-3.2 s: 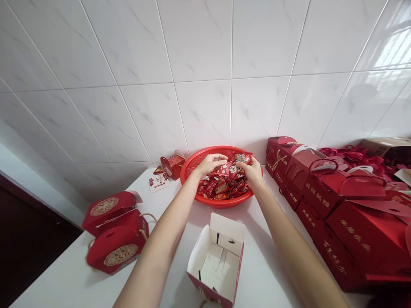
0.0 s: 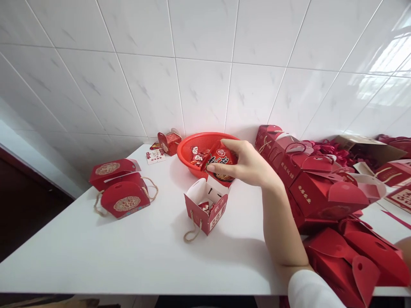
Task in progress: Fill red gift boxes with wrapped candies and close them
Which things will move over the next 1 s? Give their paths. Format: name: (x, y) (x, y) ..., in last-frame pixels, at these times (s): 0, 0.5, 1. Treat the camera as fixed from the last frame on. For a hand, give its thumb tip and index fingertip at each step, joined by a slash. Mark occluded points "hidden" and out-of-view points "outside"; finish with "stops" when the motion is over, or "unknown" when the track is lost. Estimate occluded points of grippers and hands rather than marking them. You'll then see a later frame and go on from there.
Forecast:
red snack packet with orange print: (222, 163) (206, 193) (204, 201)
right hand: (206, 168)/(223, 165) (200, 188)/(201, 176) (226, 193)/(222, 183)

